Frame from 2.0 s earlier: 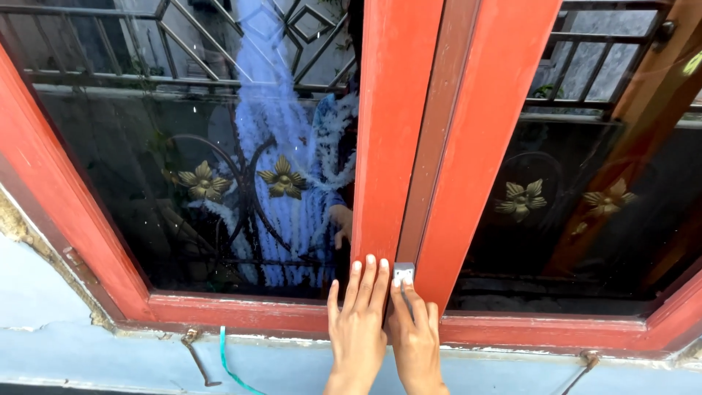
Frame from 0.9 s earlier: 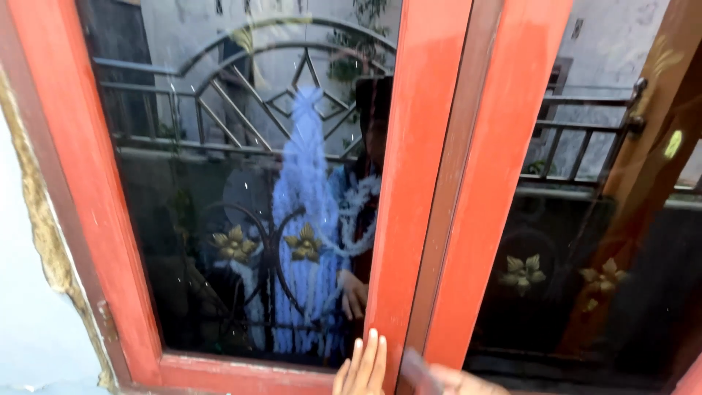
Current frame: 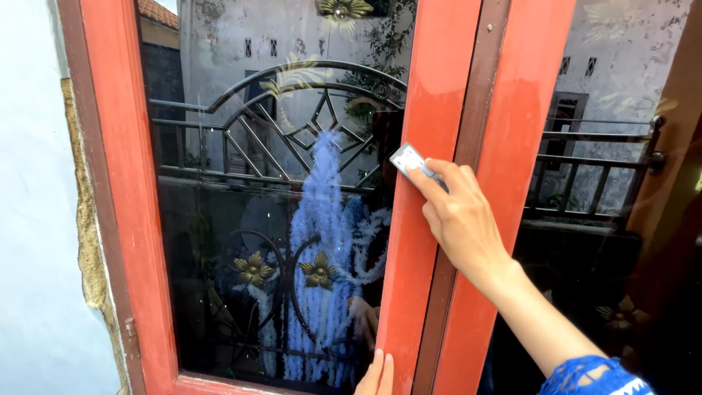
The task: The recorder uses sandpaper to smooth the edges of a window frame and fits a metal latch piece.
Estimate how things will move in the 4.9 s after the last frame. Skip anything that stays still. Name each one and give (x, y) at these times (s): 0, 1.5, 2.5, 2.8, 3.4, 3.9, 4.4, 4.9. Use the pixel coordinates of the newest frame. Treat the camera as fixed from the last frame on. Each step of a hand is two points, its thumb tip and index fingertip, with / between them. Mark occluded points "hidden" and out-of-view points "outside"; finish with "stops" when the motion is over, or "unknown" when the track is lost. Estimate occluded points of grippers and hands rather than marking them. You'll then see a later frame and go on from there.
small grey handled sanding tool: (415, 166) outside outside outside outside outside outside outside
left hand: (381, 372)/(383, 351) outside (433, 384)/(443, 364) (446, 381)/(455, 367) (444, 385)/(450, 364) outside/(447, 371) stops
right hand: (432, 204)/(413, 165) outside outside outside outside outside outside outside

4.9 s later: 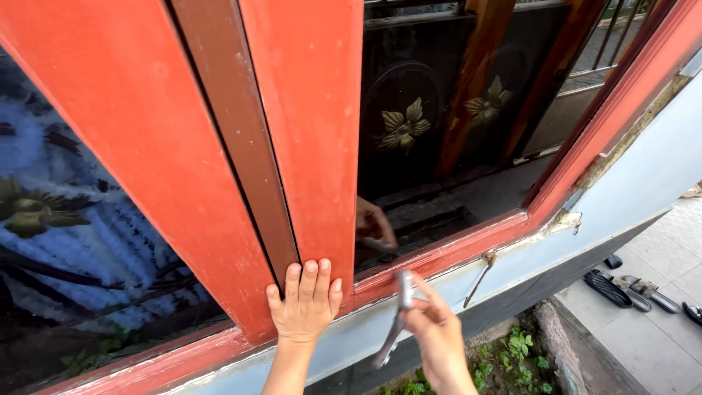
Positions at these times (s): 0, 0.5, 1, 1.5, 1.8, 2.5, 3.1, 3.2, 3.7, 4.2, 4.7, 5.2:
small grey handled sanding tool: (399, 312) (339, 331) (336, 339) (346, 326) (407, 317) (481, 244) (508, 231) (491, 241) (497, 248) (506, 257) (447, 292) (450, 284)
left hand: (335, 281)/(322, 260) (336, 282)/(324, 261) (336, 284)/(324, 261) (337, 283)/(324, 261) (337, 283)/(324, 262) (334, 284)/(319, 263) (334, 284)/(319, 265) (334, 285)/(318, 266) (330, 286)/(313, 265) (408, 299)/(429, 267) (414, 299)/(432, 263) (414, 302)/(433, 263)
right hand: (403, 315)/(411, 279) (340, 336)/(367, 314) (343, 340)/(361, 319) (340, 346)/(353, 314) (405, 327)/(428, 297) (475, 256)/(496, 235) (497, 246)/(517, 221) (481, 250)/(505, 228) (490, 254)/(510, 236) (504, 259)/(518, 245) (453, 302)/(461, 280) (464, 278)/(473, 268)

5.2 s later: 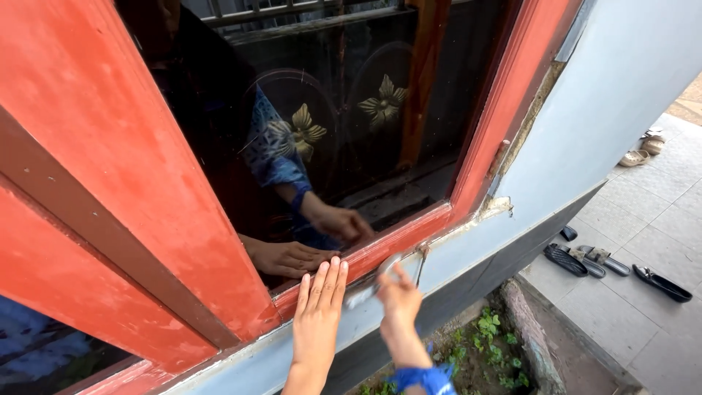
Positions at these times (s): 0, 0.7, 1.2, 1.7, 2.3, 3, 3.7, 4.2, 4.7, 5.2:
small grey handled sanding tool: (377, 279) (355, 304) (357, 280) (379, 268) (375, 283) (415, 257) (438, 255) (433, 258) (439, 239) (490, 224)
left hand: (329, 303)/(340, 262) (330, 304)/(341, 262) (331, 305)/(341, 262) (328, 307)/(340, 262) (333, 305)/(341, 265) (335, 308)/(348, 267) (396, 263)/(399, 235) stops
right hand: (389, 271)/(400, 260) (359, 310)/(367, 283) (355, 297)/(362, 269) (377, 278)/(394, 260) (369, 290)/(386, 270) (422, 255)/(433, 237) (449, 245)/(452, 231) (449, 245)/(448, 234) (452, 234)/(456, 220) (496, 220)/(499, 210)

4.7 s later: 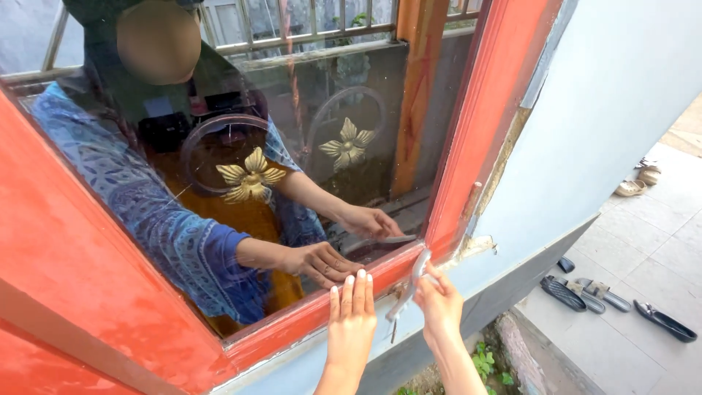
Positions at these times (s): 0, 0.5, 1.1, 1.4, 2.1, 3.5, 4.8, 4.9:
small grey handled sanding tool: (412, 281) (465, 267) (452, 258) (413, 284) (426, 266) (436, 262) (440, 230) (455, 237)
right hand: (425, 276)/(431, 261) (471, 263)/(475, 251) (455, 256)/(462, 244) (424, 282)/(432, 263) (430, 271)/(438, 258) (450, 257)/(454, 239) (448, 233)/(457, 212) (468, 230)/(469, 209)

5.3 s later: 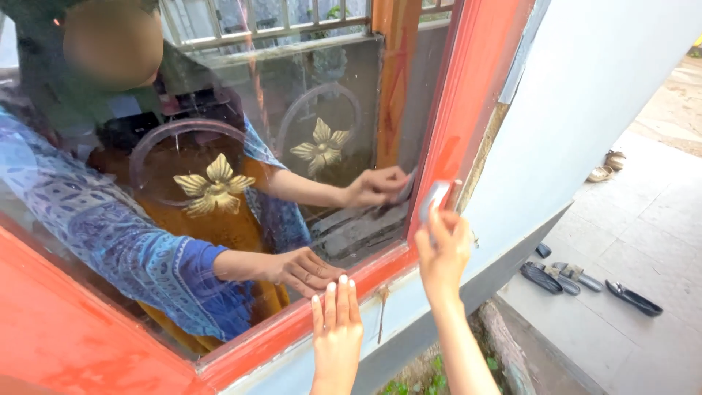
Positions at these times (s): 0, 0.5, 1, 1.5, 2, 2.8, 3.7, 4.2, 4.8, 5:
small grey handled sanding tool: (432, 208) (446, 204) (439, 251) (419, 254) (466, 137) (450, 189) (498, 93) (449, 190) outside outside
left hand: (348, 314)/(346, 284) (345, 312)/(344, 282) (346, 310)/(345, 282) (346, 309)/(345, 282) (346, 303)/(346, 280) (439, 186)/(457, 125) (465, 100)/(476, 42) (391, 204)/(404, 139) outside outside
right hand: (421, 231)/(428, 208) (446, 222)/(453, 200) (454, 238)/(448, 223) (427, 257)/(433, 241) (455, 163)/(470, 134) (461, 193)/(463, 171) (506, 115)/(518, 82) (458, 183)/(462, 167) outside outside/(4, 387)

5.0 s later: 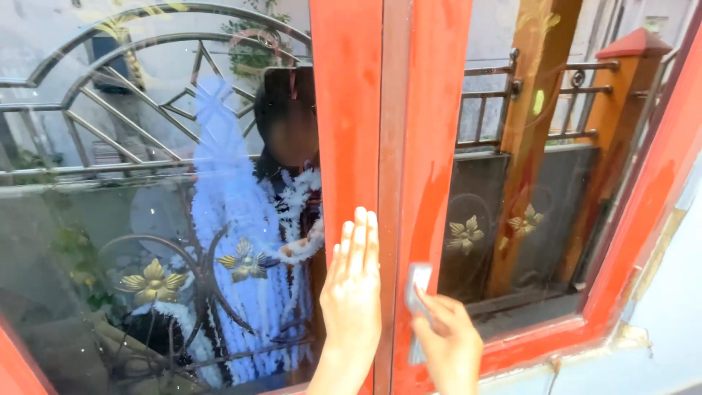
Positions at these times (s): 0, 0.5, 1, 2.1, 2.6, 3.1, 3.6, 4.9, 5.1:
small grey handled sanding tool: (418, 298) (410, 229) (450, 246) (421, 299) (416, 386) outside outside outside outside
left hand: (366, 263)/(366, 217) (360, 270)/(360, 219) (358, 272)/(362, 219) (364, 273)/(367, 220) (374, 384)/(354, 342) outside outside outside outside
right hand: (422, 311)/(428, 285) (400, 261)/(404, 240) (450, 280)/(462, 250) (416, 328)/(416, 301) outside/(412, 392) outside outside outside outside

